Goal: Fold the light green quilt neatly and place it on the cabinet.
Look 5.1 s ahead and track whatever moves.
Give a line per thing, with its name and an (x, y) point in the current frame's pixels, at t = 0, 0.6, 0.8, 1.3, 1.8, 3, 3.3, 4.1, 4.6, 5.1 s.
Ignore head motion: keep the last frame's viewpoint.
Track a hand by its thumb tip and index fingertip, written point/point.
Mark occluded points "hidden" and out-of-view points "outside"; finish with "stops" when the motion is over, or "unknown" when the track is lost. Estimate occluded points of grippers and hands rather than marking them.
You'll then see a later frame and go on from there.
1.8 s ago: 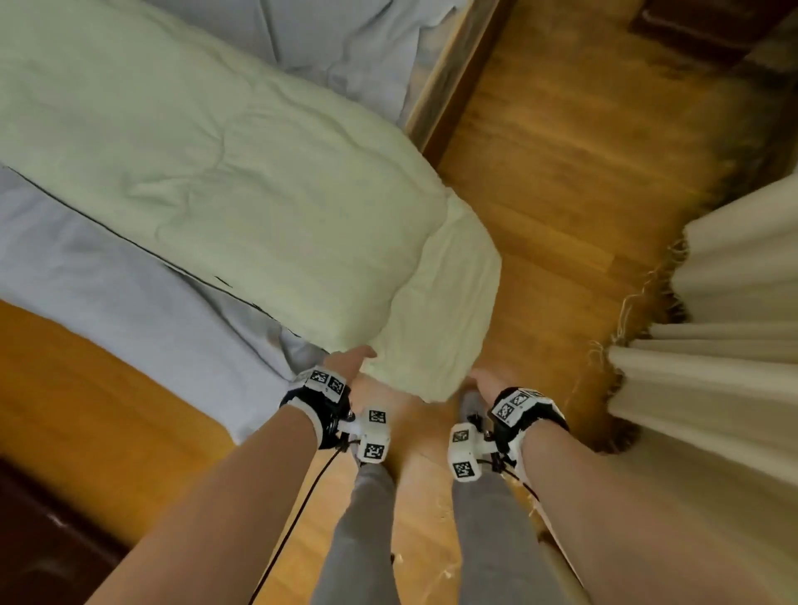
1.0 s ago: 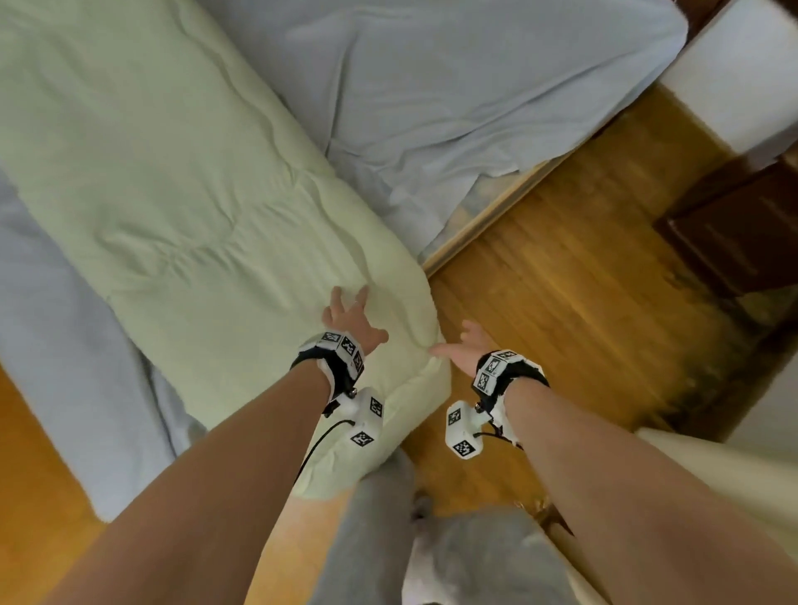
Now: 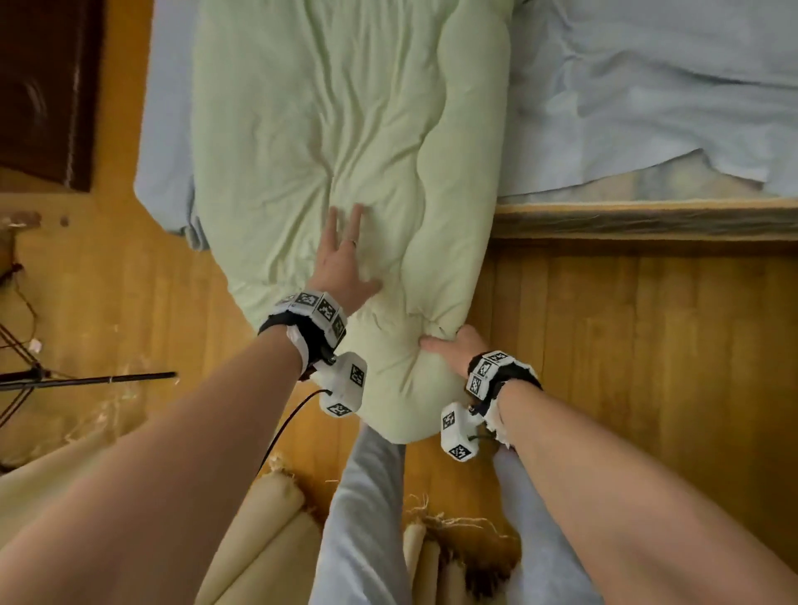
light green quilt: (355, 137) (333, 162) (300, 123) outside outside outside outside outside outside outside
left hand: (378, 281)/(354, 204) (299, 435)/(307, 419) (240, 480)/(273, 482) (72, 306)/(85, 318) outside outside outside outside outside outside
right hand: (414, 340)/(434, 339) (323, 429)/(361, 410) (303, 413)/(324, 391) (219, 112)/(273, 110) outside outside outside outside outside outside

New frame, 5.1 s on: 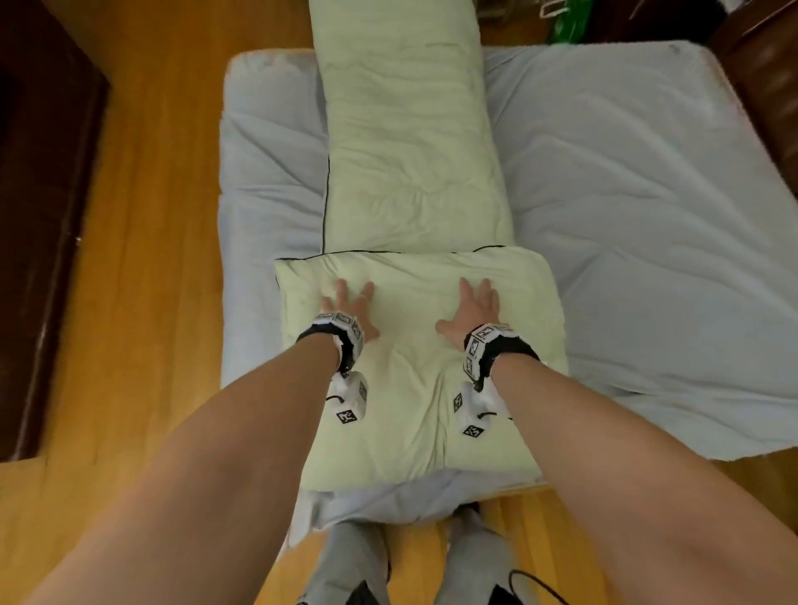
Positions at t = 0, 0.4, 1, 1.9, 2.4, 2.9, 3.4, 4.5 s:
light green quilt: (418, 250) (447, 231) (447, 231) (447, 231) (447, 231) (447, 231) (387, 10) outside
left hand: (376, 336)/(370, 283) (334, 336)/(333, 296) (40, 311)/(61, 279) outside outside outside outside outside
right hand: (439, 328)/(463, 280) (376, 379)/(390, 324) (128, 339)/(168, 281) (52, 45)/(94, 42) outside outside outside/(375, 4) outside

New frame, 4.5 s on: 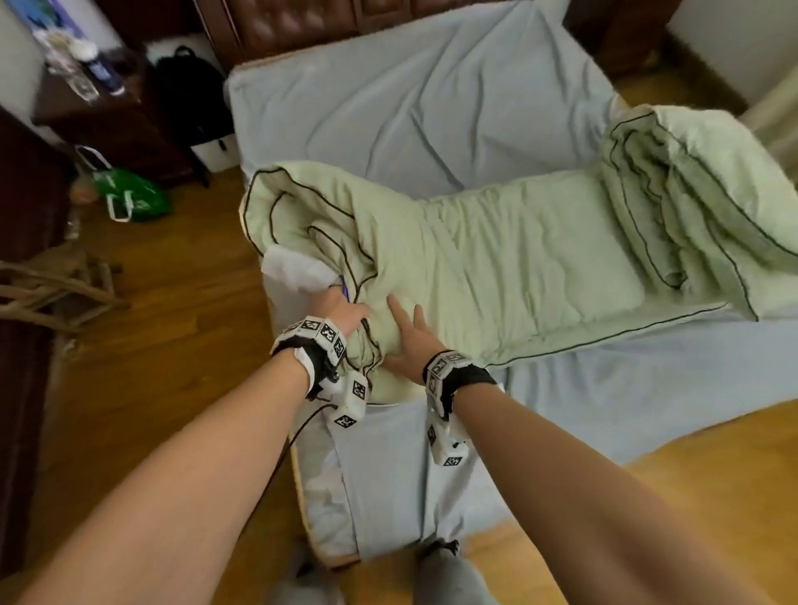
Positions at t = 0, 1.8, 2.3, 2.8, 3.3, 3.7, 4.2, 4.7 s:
light green quilt: (524, 256) (620, 225) (616, 225) (557, 230) (632, 213) outside outside outside
left hand: (372, 311)/(362, 307) (597, 263)/(569, 258) (583, 261)/(554, 250) (498, 258)/(474, 260) (581, 228)/(542, 231) outside outside outside
right hand: (379, 358)/(392, 296) (641, 280)/(654, 270) (671, 248)/(670, 247) (579, 297)/(569, 281) (671, 290)/(654, 256) (784, 276)/(753, 271) outside outside

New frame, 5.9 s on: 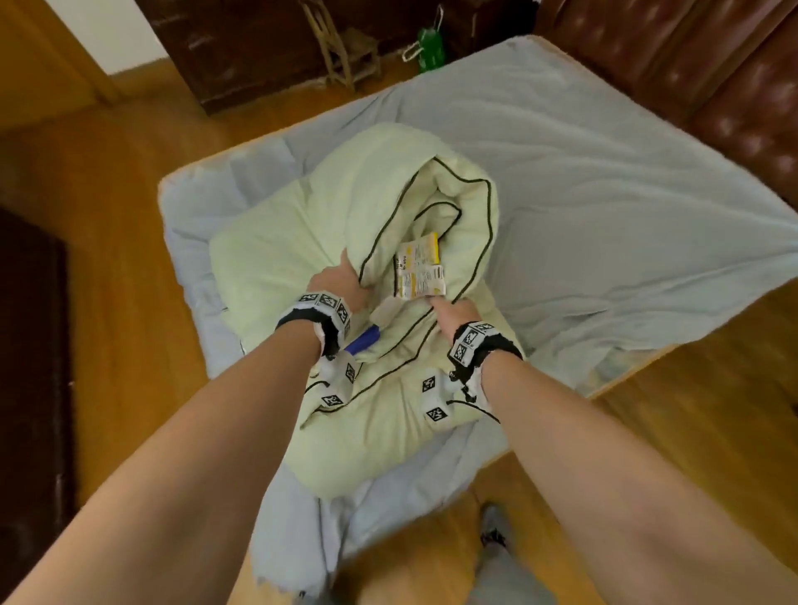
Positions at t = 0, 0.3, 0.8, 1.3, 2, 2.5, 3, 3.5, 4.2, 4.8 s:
light green quilt: (355, 274) (387, 280) (404, 335) (411, 340) (377, 306) (369, 306) (406, 311) (395, 341) (403, 335) (432, 327)
left hand: (372, 289)/(342, 251) (368, 239)/(361, 241) (432, 406)/(445, 386) (440, 407)/(407, 379) (377, 413)/(339, 352) (352, 403)/(337, 353) (379, 421)/(339, 404) (403, 448)/(408, 467) (420, 412)/(424, 402) (408, 369)/(414, 378)
right hand: (429, 292)/(447, 308) (428, 270)/(430, 280) (482, 427)/(477, 431) (481, 401)/(505, 331) (443, 382)/(470, 326) (430, 376)/(434, 365) (448, 356)/(419, 341) (426, 392)/(409, 360) (445, 378)/(435, 363) (458, 450)/(441, 433)

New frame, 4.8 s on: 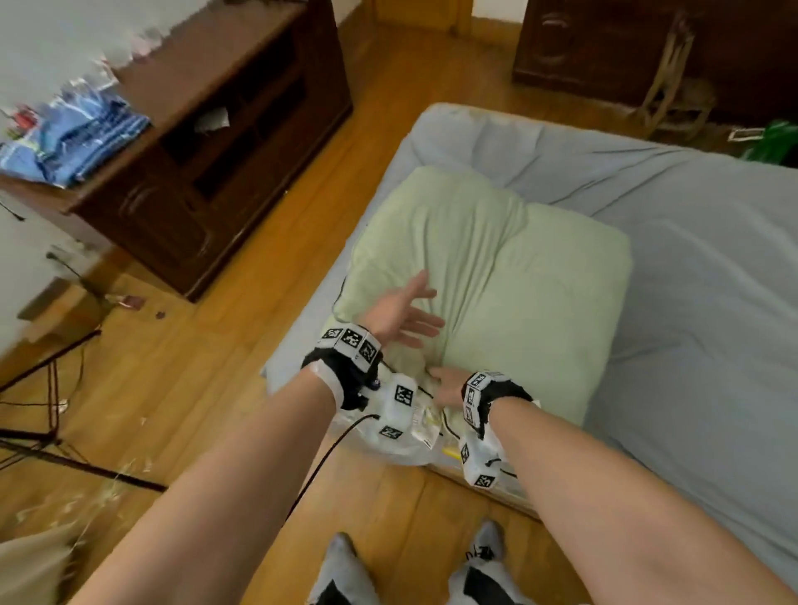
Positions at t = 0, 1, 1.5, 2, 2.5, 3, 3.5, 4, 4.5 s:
light green quilt: (486, 299) (471, 287) (466, 290) (426, 278) (426, 258) (471, 277) (507, 294) (522, 306) (609, 316)
left hand: (433, 279)/(436, 303) (396, 340)/(397, 298) (361, 345)/(393, 283) (291, 289)/(311, 262) (313, 256)/(317, 248) (390, 292)/(385, 298) (433, 304)/(422, 321) (440, 322)/(436, 337) (519, 302)/(516, 325)
right hand: (424, 394)/(427, 380) (450, 378)/(502, 325) (485, 352)/(510, 325) (340, 307)/(387, 298) (316, 283)/(377, 277) (385, 312)/(432, 321) (438, 337)/(482, 346) (444, 342)/(493, 350) (581, 372)/(642, 394)

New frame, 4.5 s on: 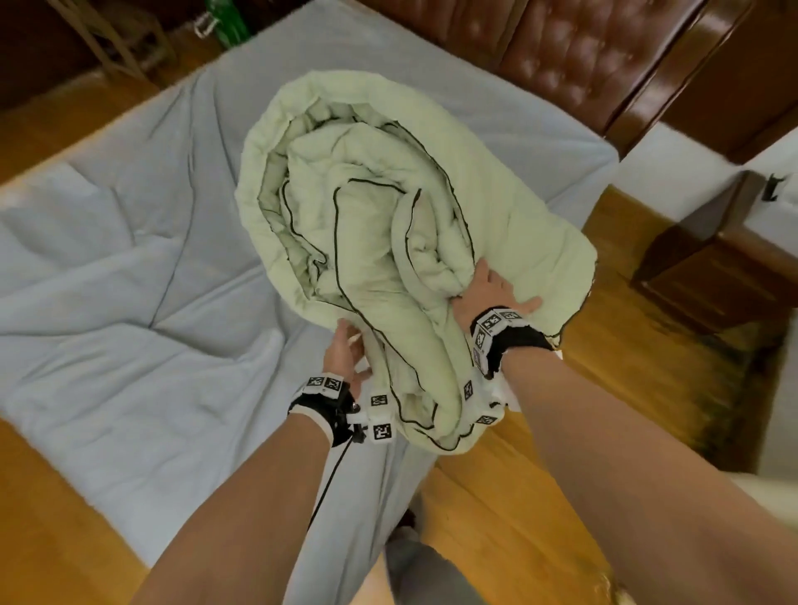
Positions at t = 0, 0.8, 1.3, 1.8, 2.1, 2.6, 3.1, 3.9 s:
light green quilt: (405, 243) (416, 277) (373, 222) outside hidden hidden hidden hidden
left hand: (351, 315)/(368, 327) (399, 389)/(403, 390) (346, 347)/(358, 336) outside unknown
right hand: (452, 296)/(484, 258) (471, 348)/(483, 332) (407, 303)/(394, 269) outside unknown

